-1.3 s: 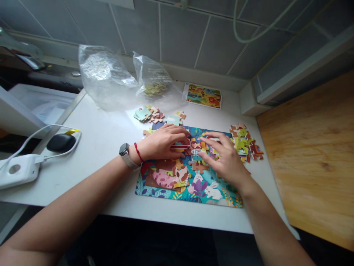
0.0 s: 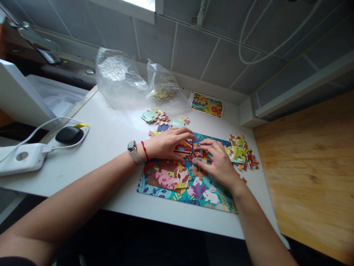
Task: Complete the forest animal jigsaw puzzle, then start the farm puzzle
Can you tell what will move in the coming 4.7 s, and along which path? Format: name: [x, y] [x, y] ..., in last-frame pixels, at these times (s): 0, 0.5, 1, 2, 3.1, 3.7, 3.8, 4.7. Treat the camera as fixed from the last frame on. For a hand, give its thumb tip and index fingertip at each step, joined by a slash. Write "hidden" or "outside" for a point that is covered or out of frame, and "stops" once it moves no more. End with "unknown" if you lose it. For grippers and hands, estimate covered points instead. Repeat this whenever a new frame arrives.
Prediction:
farmer girl puzzle section: [198, 160] [199, 163] [198, 161] [199, 160] [199, 161] [199, 169] [198, 170] [199, 173]
left hand: [186, 161]/[197, 142] [187, 158]/[198, 142] [187, 159]/[197, 142] [184, 129]/[187, 128] [185, 156]/[191, 146] stops
right hand: [193, 159]/[194, 149] [195, 147]/[193, 141] [196, 148]/[190, 143] [196, 153]/[193, 147] [196, 154]/[193, 145] [195, 164]/[193, 156] [196, 165]/[193, 157] [196, 166]/[193, 160]

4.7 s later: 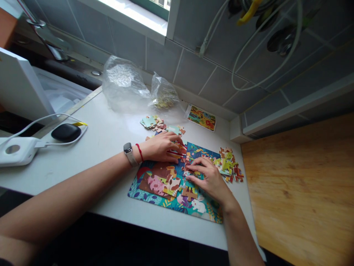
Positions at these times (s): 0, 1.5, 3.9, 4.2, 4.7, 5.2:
farmer girl puzzle section: [190, 181] [199, 183] [188, 180] [189, 181] [189, 179] [189, 177]
left hand: [179, 162]/[185, 155] [181, 180]/[191, 163] unknown
right hand: [187, 175]/[186, 168] [208, 158]/[207, 164] [191, 199]/[198, 189] [191, 198]/[198, 188] [192, 191]/[196, 183] [203, 165]/[205, 153]

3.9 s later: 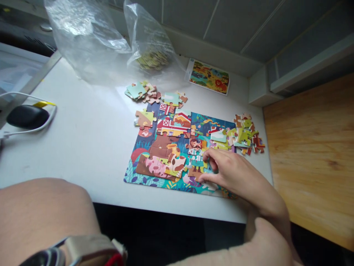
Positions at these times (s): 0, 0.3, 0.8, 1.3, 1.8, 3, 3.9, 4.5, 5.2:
pale green puzzle piece with red roof edge: [218, 135] [218, 135] [218, 135] [219, 134] [214, 134] [194, 132] [197, 132] [197, 127] [183, 118]
right hand: [199, 176]/[208, 166] [199, 175]/[208, 165] [200, 168]/[205, 160] [212, 138]/[215, 123] [210, 137]/[213, 123] [197, 138]/[192, 136] [199, 136]/[198, 126] [200, 129]/[198, 124] [190, 122]/[191, 105]

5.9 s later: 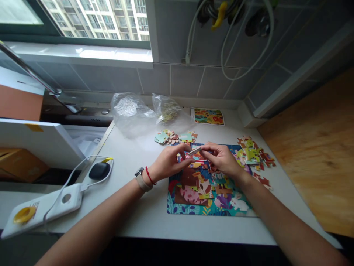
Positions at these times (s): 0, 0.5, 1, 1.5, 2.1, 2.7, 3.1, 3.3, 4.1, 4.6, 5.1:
pale green puzzle piece with red roof edge: [195, 151] [196, 156] [191, 162] [188, 155] [189, 151] [189, 150] [189, 150] [188, 150] [177, 147] stops
red barn loft puzzle section: [186, 157] [192, 157] [198, 157] [203, 157] [204, 155] [204, 155] [202, 155] [202, 155] [206, 155] stops
left hand: [194, 159]/[191, 153] [191, 164]/[199, 152] [192, 169]/[194, 156] [187, 161]/[190, 158] [184, 154]/[191, 153] [186, 156]/[190, 152] [184, 156]/[188, 146] [184, 154]/[187, 147] [169, 132]/[175, 135] [175, 147]/[176, 150] [177, 163]/[176, 155]
right hand: [198, 152]/[195, 152] [201, 153]/[200, 157] [197, 157]/[193, 154] [200, 158]/[194, 155] [200, 161]/[194, 159] [197, 163]/[192, 151] [194, 167]/[191, 155] [193, 167]/[191, 154] [201, 167]/[196, 152] stops

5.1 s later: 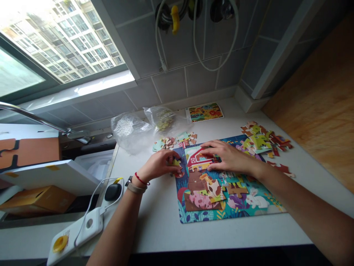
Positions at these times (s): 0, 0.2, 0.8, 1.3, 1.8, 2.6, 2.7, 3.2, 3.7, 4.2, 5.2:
red barn loft puzzle section: [200, 160] [200, 160] [200, 160] [182, 159] [187, 158] stops
lime green and brown puzzle piece: [176, 163] [175, 164] [172, 166] [168, 162] [168, 164] [166, 170] stops
pig and cow puzzle section: [204, 193] [204, 193] [204, 193] [204, 193] [204, 193] [204, 193] [204, 193] [204, 193] [202, 190] [198, 197] [194, 206]
left hand: [181, 170]/[179, 161] [181, 170]/[177, 162] [178, 168]/[173, 165] [180, 170]/[178, 149] [177, 170]/[178, 153] [170, 169]/[168, 164] [167, 171]/[168, 164] [173, 215]/[175, 200] [192, 221]/[199, 204] [183, 225]/[192, 212] [170, 193]/[176, 189]
right hand: [206, 167]/[199, 156] [206, 167]/[198, 156] [200, 167]/[193, 158] [194, 167]/[185, 157] [203, 146]/[196, 139] [205, 146]/[200, 147] [205, 147]/[200, 147] [283, 110]/[277, 103] [293, 153]/[285, 143] [276, 147]/[272, 135] [277, 151]/[274, 142]

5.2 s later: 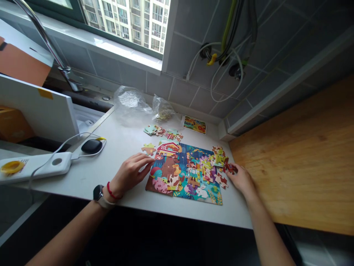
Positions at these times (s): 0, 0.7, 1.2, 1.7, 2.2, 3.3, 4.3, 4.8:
red barn door puzzle piece: [231, 168] [191, 164] [159, 159] [166, 158] [169, 160] stops
right hand: [226, 170]/[227, 164] [192, 168]/[192, 154] [162, 168]/[158, 152] [170, 167]/[168, 152] [172, 167]/[171, 156] [172, 163]/[170, 158] [234, 146]/[232, 147] [216, 164]/[215, 151]

